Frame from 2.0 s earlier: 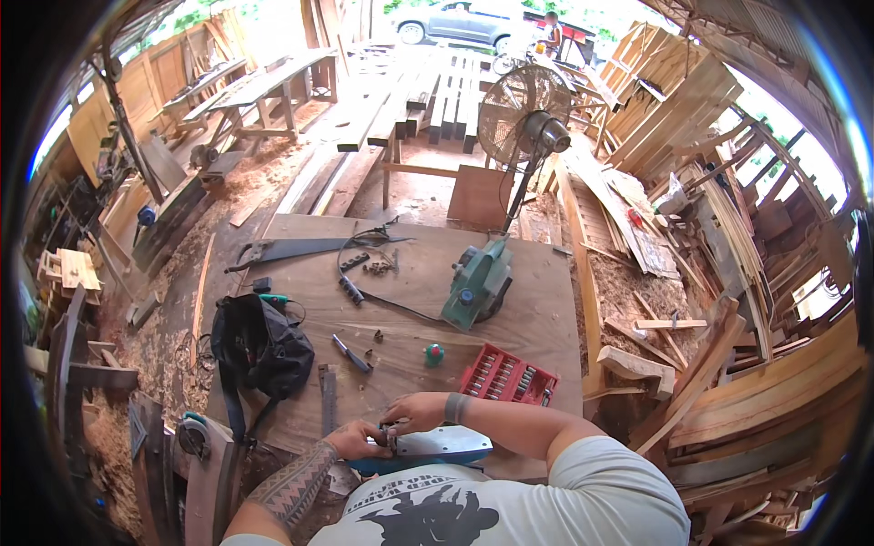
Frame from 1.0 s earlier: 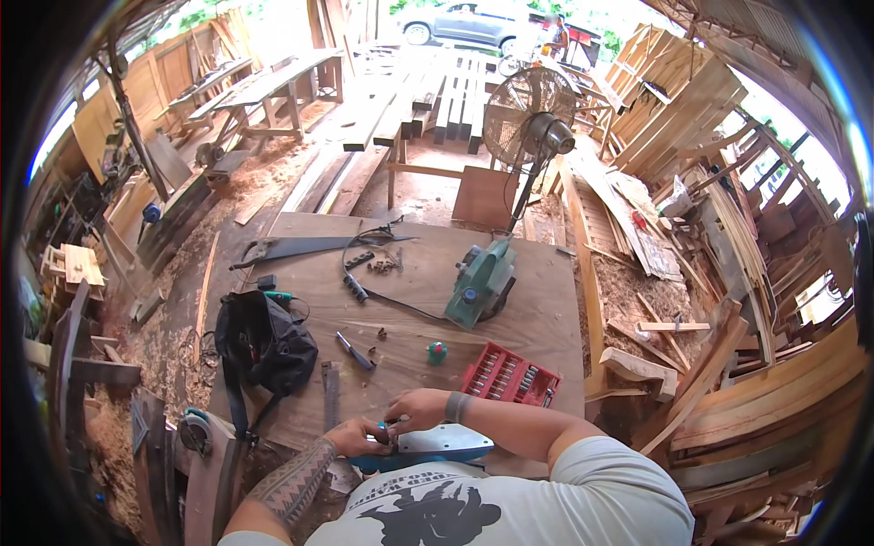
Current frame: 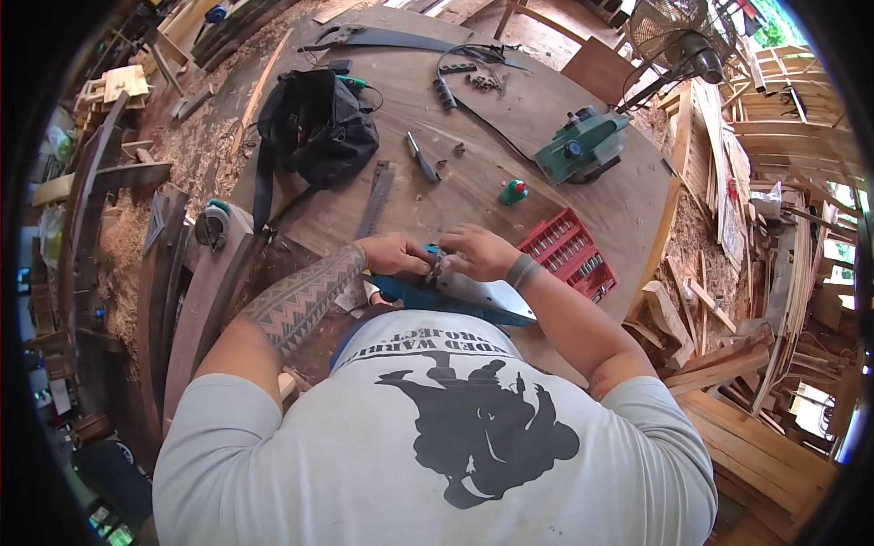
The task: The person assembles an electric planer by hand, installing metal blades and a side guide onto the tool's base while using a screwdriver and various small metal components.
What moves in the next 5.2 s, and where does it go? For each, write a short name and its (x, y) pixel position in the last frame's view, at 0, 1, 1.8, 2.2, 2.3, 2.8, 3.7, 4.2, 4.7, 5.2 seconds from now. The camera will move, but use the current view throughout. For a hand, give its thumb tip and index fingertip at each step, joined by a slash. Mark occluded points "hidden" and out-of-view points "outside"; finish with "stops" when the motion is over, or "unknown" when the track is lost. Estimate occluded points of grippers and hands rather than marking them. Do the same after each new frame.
T-handle socket wrench: (440, 265) (436, 264) (440, 261) (432, 254) (434, 246) (479, 209) (494, 231) stops
left hand: (425, 270)/(434, 268) (433, 276)/(424, 274) (436, 273)/(433, 270) (428, 271)/(430, 264) (429, 268)/(431, 258) (419, 261)/(418, 250) (386, 282)/(386, 279) (377, 328)/(374, 322) (395, 385)/(409, 386) (329, 354)/(341, 351)
right hand: (442, 265)/(443, 252) (432, 268)/(446, 256) (444, 266)/(446, 261) (427, 257)/(435, 249) (427, 246)/(437, 242) (474, 216)/(477, 199) (557, 288)/(554, 277) (575, 342)/(578, 336) (478, 345)/(481, 324) (433, 376)/(429, 367)

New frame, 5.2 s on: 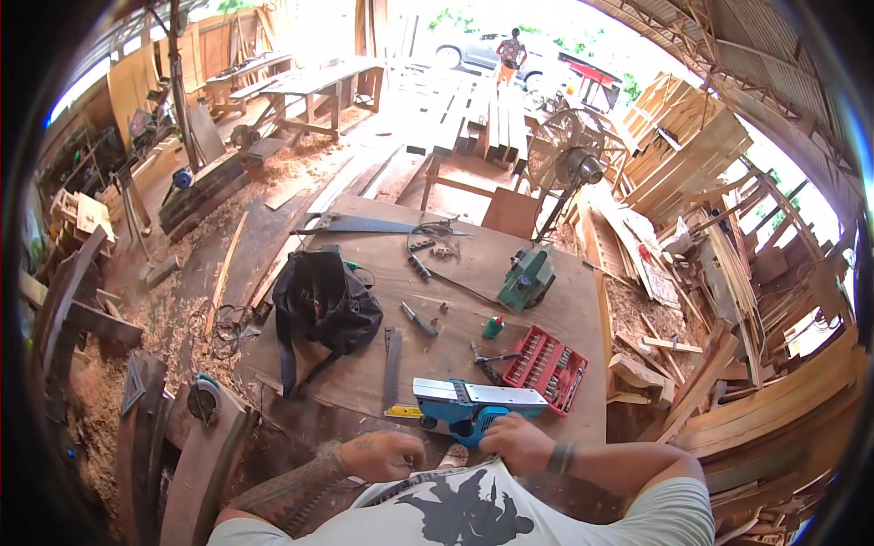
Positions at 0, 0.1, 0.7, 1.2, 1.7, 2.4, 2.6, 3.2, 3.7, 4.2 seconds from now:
left hand: (408, 473)/(417, 467) (394, 474)/(404, 468) (375, 453)/(370, 450) (345, 484)/(343, 485) (340, 503)/(337, 503) (418, 435)/(419, 426) (407, 408)/(406, 401) (411, 379)/(405, 384) (420, 380)/(420, 394) (425, 366)/(429, 373)
right hand: (496, 464)/(490, 459) (487, 472)/(485, 467) (488, 477)/(488, 473) (516, 500)/(515, 502) (514, 501)/(514, 502) (478, 461)/(486, 457) (511, 437)/(513, 433) (520, 390)/(521, 390) (518, 398)/(518, 402) (530, 396)/(536, 388)

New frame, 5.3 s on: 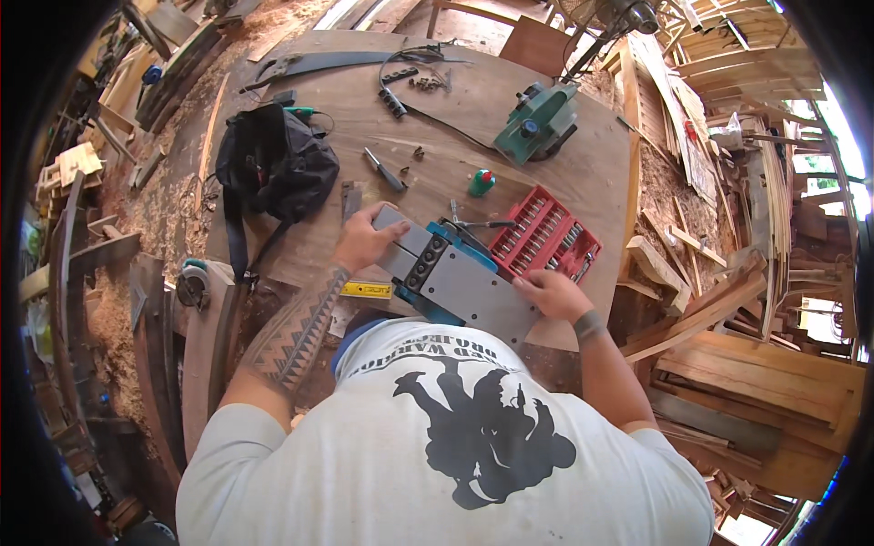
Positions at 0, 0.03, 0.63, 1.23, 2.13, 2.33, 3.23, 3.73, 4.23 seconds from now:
blue electric planer: (455, 277) (456, 277) (441, 276) (437, 276) (453, 273) (450, 273) (443, 276) stops
left hand: (403, 228)/(394, 215) (404, 228)/(394, 214) (397, 231)/(385, 218) (398, 239)/(392, 205) (425, 261)/(416, 217) (425, 262)/(414, 220) (412, 263)/(410, 222) stops
right hand: (511, 280)/(524, 278) (508, 274)/(523, 274) (440, 221)/(438, 222) (441, 224)/(436, 223) (449, 224)/(444, 221) (448, 223)/(444, 221) (424, 247)/(441, 223) (425, 249)/(444, 222) (426, 254)/(445, 214)

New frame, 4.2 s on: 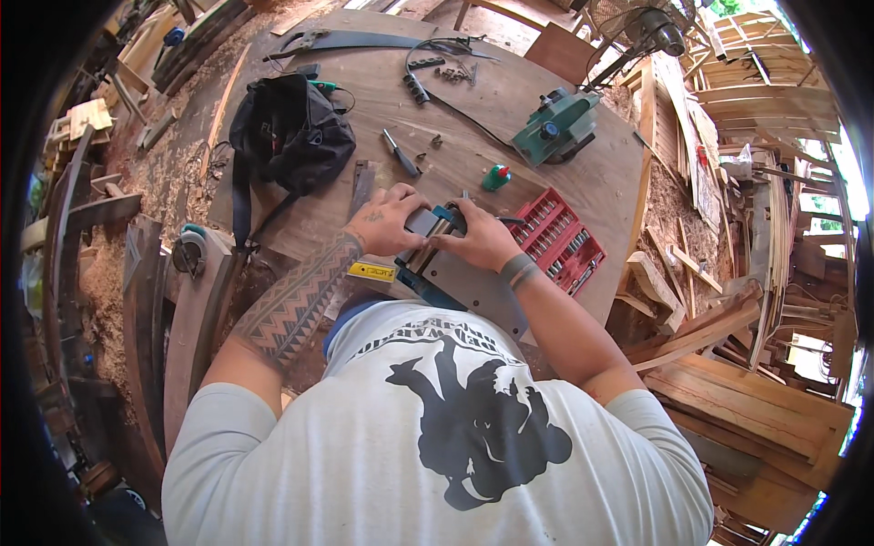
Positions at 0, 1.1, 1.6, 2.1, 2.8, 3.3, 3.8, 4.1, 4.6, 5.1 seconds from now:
right hand: (435, 241)/(457, 204) (420, 263)/(451, 198) (417, 270)/(451, 197) (431, 253)/(451, 196) (436, 241)/(451, 197) (437, 239)/(448, 199) (444, 230)/(448, 199) (449, 227)/(450, 199) stops

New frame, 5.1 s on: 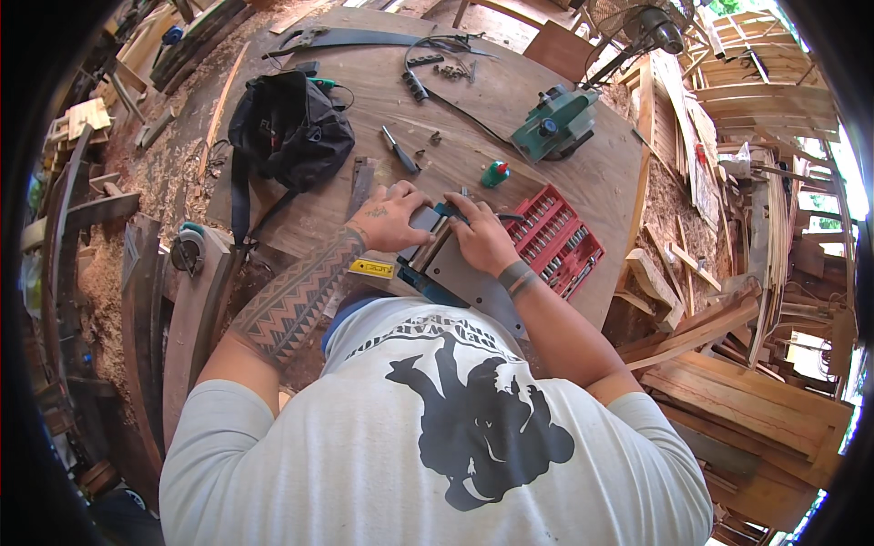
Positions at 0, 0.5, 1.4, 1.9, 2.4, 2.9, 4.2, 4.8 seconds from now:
left hand: (426, 244)/(425, 204) (433, 243)/(425, 205) (433, 245)/(421, 206) (424, 247)/(424, 210) (420, 245)/(423, 209) (420, 248)/(425, 208) (367, 222)/(351, 204) (368, 194)/(363, 183)
right hand: (453, 222)/(451, 194) (450, 226)/(451, 194) (444, 233)/(449, 196) (448, 208)/(451, 203) (452, 208)/(453, 208) (455, 204)/(455, 216) (468, 212)/(468, 219) (462, 213)/(463, 222)

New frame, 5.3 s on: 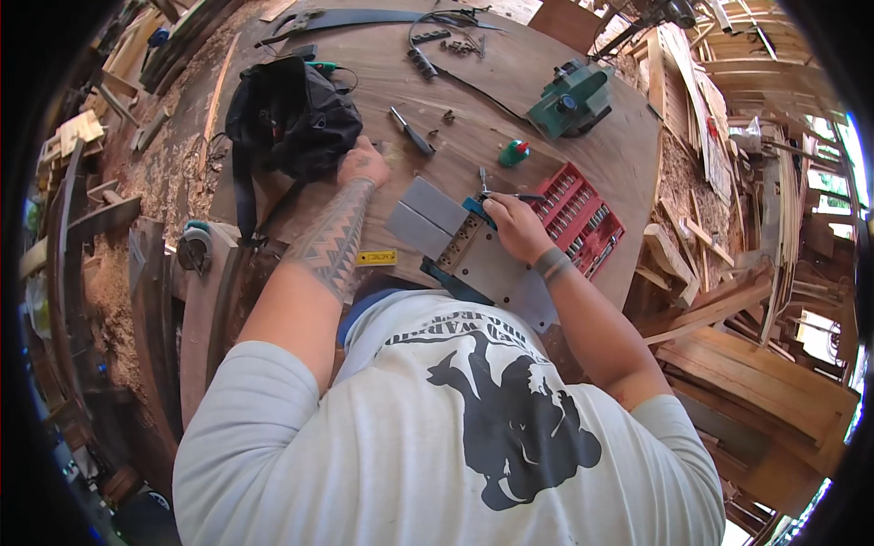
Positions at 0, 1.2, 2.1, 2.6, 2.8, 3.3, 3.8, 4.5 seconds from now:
metal planer blade: (374, 147) (458, 274) (395, 198) (394, 207) (395, 208) (403, 205) (402, 207) (440, 230)
left hand: (379, 164)/(363, 147) (435, 287)/(438, 279) (387, 223)/(406, 178) (388, 241)/(391, 170) (384, 255)/(391, 166) (381, 251)/(404, 173) (375, 244)/(406, 174) (406, 265)/(444, 191)
right hand: (489, 204)/(485, 202) (476, 200)/(476, 209) (472, 203)/(474, 207) (477, 200)/(476, 208) (478, 204)/(478, 209) (479, 201)/(477, 206) (474, 202)/(474, 206) (472, 191)/(476, 205)

